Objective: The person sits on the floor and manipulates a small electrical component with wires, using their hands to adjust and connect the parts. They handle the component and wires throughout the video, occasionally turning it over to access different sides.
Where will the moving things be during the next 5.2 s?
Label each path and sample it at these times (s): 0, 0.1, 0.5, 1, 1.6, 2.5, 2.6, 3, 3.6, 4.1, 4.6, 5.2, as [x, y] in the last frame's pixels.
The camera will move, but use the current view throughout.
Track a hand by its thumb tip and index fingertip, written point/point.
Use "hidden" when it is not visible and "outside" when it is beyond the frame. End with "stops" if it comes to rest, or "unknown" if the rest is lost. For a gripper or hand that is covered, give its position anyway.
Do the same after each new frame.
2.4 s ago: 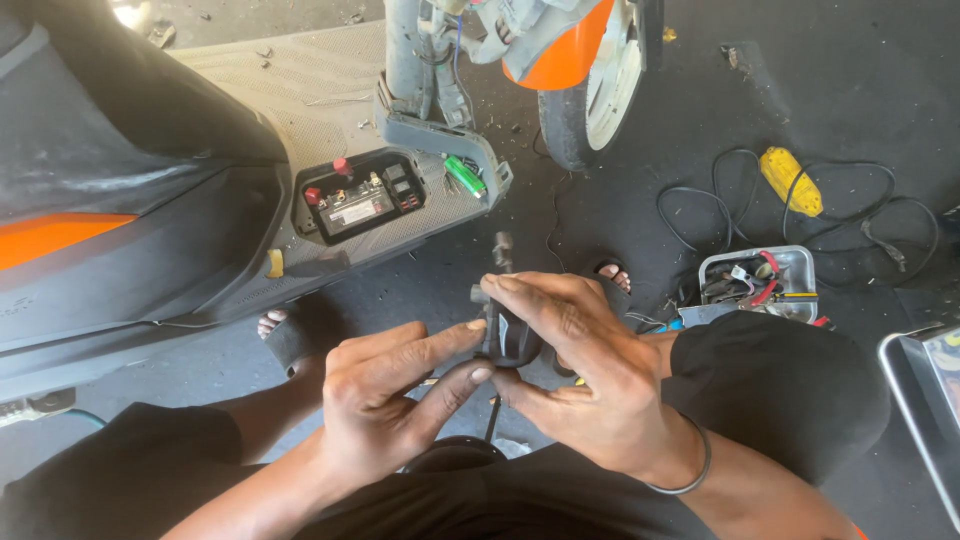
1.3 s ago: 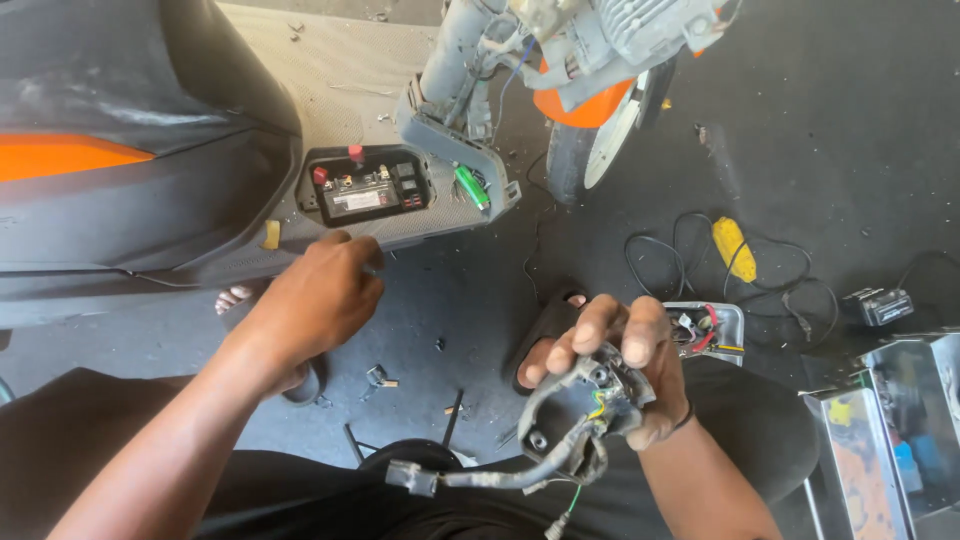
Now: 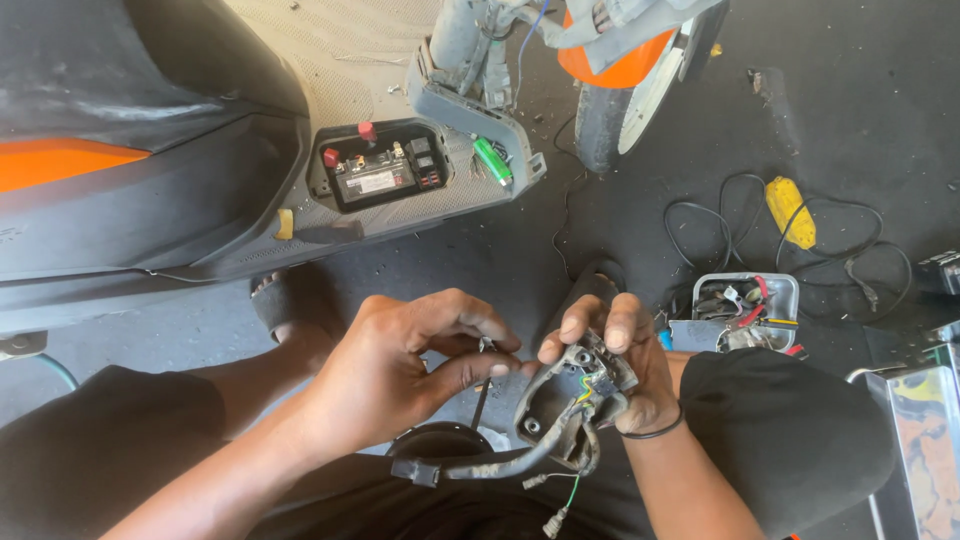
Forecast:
black switch housing with wires: [571, 396] [569, 395] [567, 389] [546, 391] [536, 402] [530, 410] [530, 415] [534, 425] [526, 424] [526, 423] [530, 422] [518, 424]
small metal retaining clip: [489, 345] [490, 343] [493, 339] [504, 370] [508, 348] [513, 358] [517, 370] hidden hidden hidden hidden hidden
left hand: [508, 368]/[505, 348] [510, 372]/[504, 344] [491, 362]/[507, 334] [496, 394]/[503, 371] [501, 356]/[522, 337] [504, 373]/[521, 344] [499, 370]/[523, 348] [502, 381]/[534, 359] [483, 381]/[531, 381] [493, 385]/[526, 380] [520, 379]/[534, 361] [497, 379]/[519, 380]
right hand: [626, 416]/[616, 348] [624, 416]/[614, 346] [621, 411]/[611, 339] [600, 404]/[582, 337] [586, 402]/[554, 342] [582, 402]/[544, 345] [584, 408]/[544, 352] [584, 416]/[543, 359] [579, 417]/[538, 361] [577, 411]/[530, 359] [578, 403]/[532, 355] [561, 402]/[520, 354]

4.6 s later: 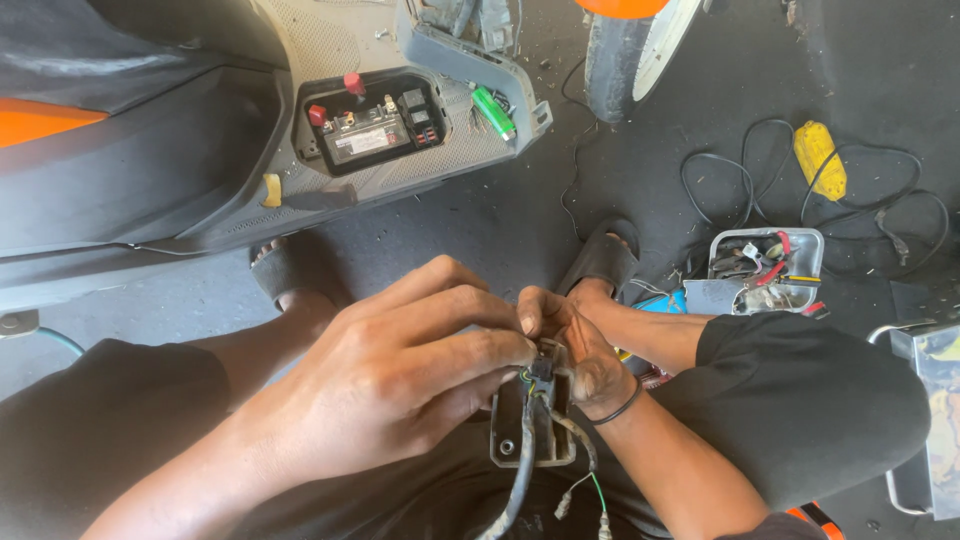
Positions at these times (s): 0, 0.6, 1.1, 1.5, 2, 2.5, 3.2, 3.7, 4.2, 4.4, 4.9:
black switch housing with wires: [533, 405] [520, 405] [517, 422] [514, 424] [509, 404] [535, 416] [555, 378] [574, 366] [555, 375] [556, 379] [544, 373]
small metal retaining clip: hidden hidden hidden hidden hidden hidden hidden hidden hidden [479, 372] [494, 357]
left hand: [516, 367]/[532, 346] [493, 362]/[518, 363] [505, 371]/[506, 381] [494, 356]/[519, 340] [485, 325]/[508, 306] [480, 337]/[526, 323] [471, 324]/[443, 342] [421, 327]/[420, 334] [444, 364]/[476, 348] [454, 380]/[482, 366] [477, 363]/[488, 361]
right hand: [585, 385]/[534, 331] [566, 383]/[522, 329] [539, 383]/[491, 331] [552, 343]/[505, 305] [561, 327]/[522, 305] [554, 328]/[514, 307] [604, 346]/[544, 315] [610, 333]/[549, 303] [593, 349]/[538, 310] [585, 357]/[542, 310] [587, 357]/[548, 305]

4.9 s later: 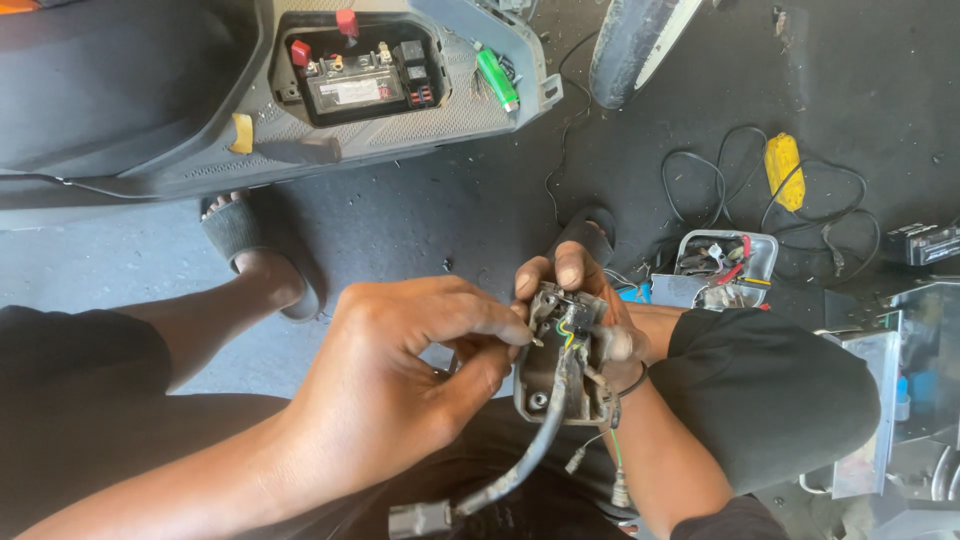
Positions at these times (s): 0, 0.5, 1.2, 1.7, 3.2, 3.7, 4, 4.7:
black switch housing with wires: [562, 357] [558, 349] [558, 361] [561, 375] [564, 413] [574, 431] [561, 414] [538, 379]
left hand: [511, 344]/[527, 343] [514, 340]/[528, 328] [522, 357]/[538, 346] [527, 365]/[516, 373] [530, 400]/[510, 422] [551, 433]/[553, 425] [524, 398]/[533, 401] [505, 342]/[513, 346]
right hand: [613, 344]/[570, 286] [616, 340]/[573, 281] [614, 357]/[574, 294] [608, 370]/[570, 307] [608, 422]/[570, 345] [616, 448]/[593, 369] [602, 399]/[568, 338] [599, 377]/[565, 311]

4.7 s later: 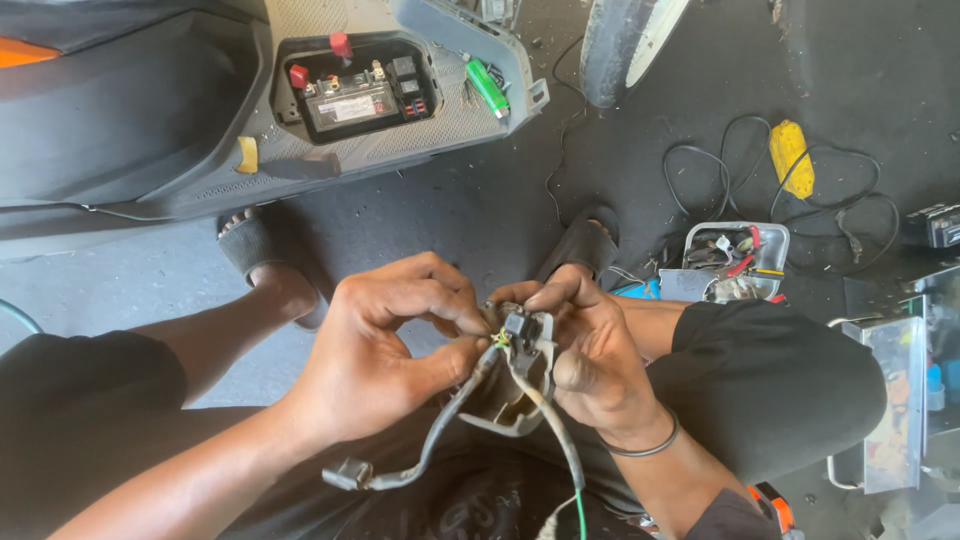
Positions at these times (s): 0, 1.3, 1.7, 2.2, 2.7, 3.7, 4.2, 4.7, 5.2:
black switch housing with wires: [511, 372] [510, 366] [505, 376] [499, 389] [503, 391] [506, 426] [514, 429] [505, 427] [498, 416]
left hand: [480, 339]/[485, 342] [492, 341]/[491, 337] [474, 357]/[482, 354] [467, 365]/[481, 364] [484, 364]/[488, 360] [481, 397]/[484, 397] [474, 413]/[494, 408] [471, 401]/[494, 399] [477, 390]/[498, 381]
right hand: [565, 368]/[539, 307] [570, 361]/[540, 308] [568, 368]/[532, 310] [563, 390]/[533, 329] [568, 391]/[534, 331] [572, 426]/[537, 357] [570, 418]/[541, 343] [558, 420]/[528, 400] [536, 390]/[525, 386]

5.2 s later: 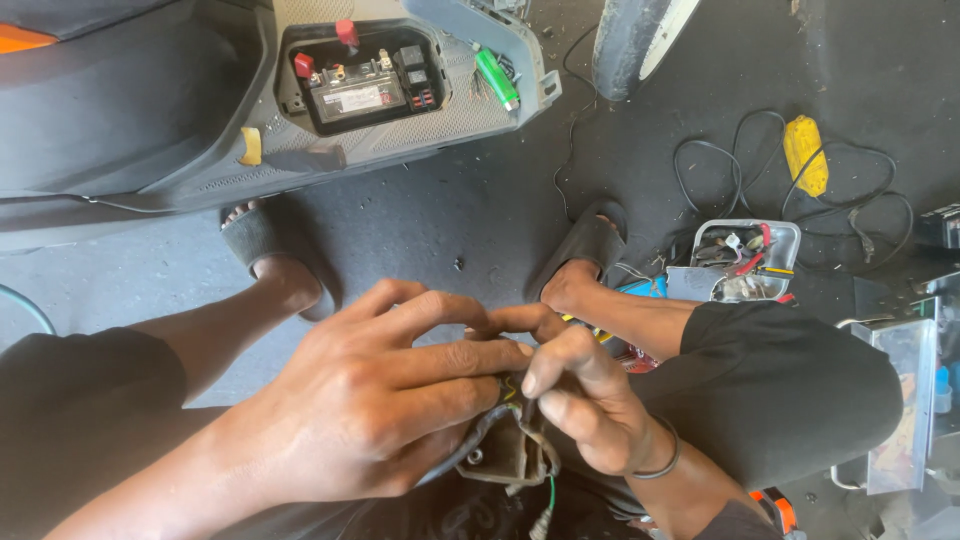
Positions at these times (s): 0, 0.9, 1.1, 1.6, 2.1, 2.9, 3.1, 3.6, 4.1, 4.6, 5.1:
black switch housing with wires: [510, 423] [513, 378] [507, 382] [506, 387] [510, 390] [508, 395] [503, 393] [503, 387] [495, 393] [502, 396] [504, 396]
left hand: [490, 397]/[512, 388] [485, 395]/[482, 381] [482, 401]/[477, 379] [478, 381]/[467, 384] [481, 380]/[478, 380] [482, 393]/[463, 399] [474, 383]/[464, 387] [462, 395]/[443, 405] [456, 353]/[465, 331] [461, 355]/[487, 339] [457, 371]/[491, 344]
right hand: [549, 395]/[537, 391] [524, 363]/[538, 333] [522, 369]/[528, 349] [518, 368]/[524, 340] [519, 371]/[518, 331] [508, 366]/[512, 343] [508, 374]/[515, 344] [509, 372]/[504, 333] [506, 374]/[510, 339] [516, 374]/[508, 337] [516, 376]/[512, 342]

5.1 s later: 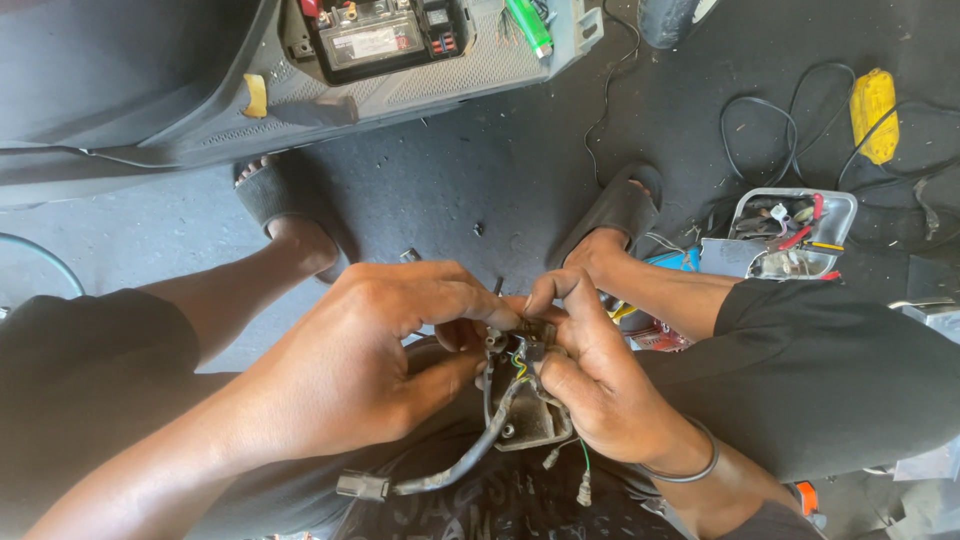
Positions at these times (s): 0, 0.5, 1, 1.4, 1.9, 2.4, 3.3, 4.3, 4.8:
black switch housing with wires: [528, 387] [524, 387] [527, 381] [529, 378] [529, 374] [524, 365] stops
small metal retaining clip: hidden hidden hidden hidden hidden [482, 300] [470, 272] hidden hidden
left hand: [477, 360]/[516, 332] [480, 353]/[519, 314] [486, 349]/[514, 324] [482, 339]/[510, 319] [467, 318]/[534, 292] [466, 315]/[507, 282] [464, 290]/[483, 266] [528, 381]/[529, 302] [532, 398]/[534, 307]
right hand: [541, 361]/[539, 324] [539, 358]/[552, 330] [542, 350]/[555, 325] [545, 351]/[556, 326] [547, 344]/[557, 330] [562, 351]/[561, 334] [554, 345]/[560, 328] [550, 370]/[558, 277] [548, 372]/[472, 316]

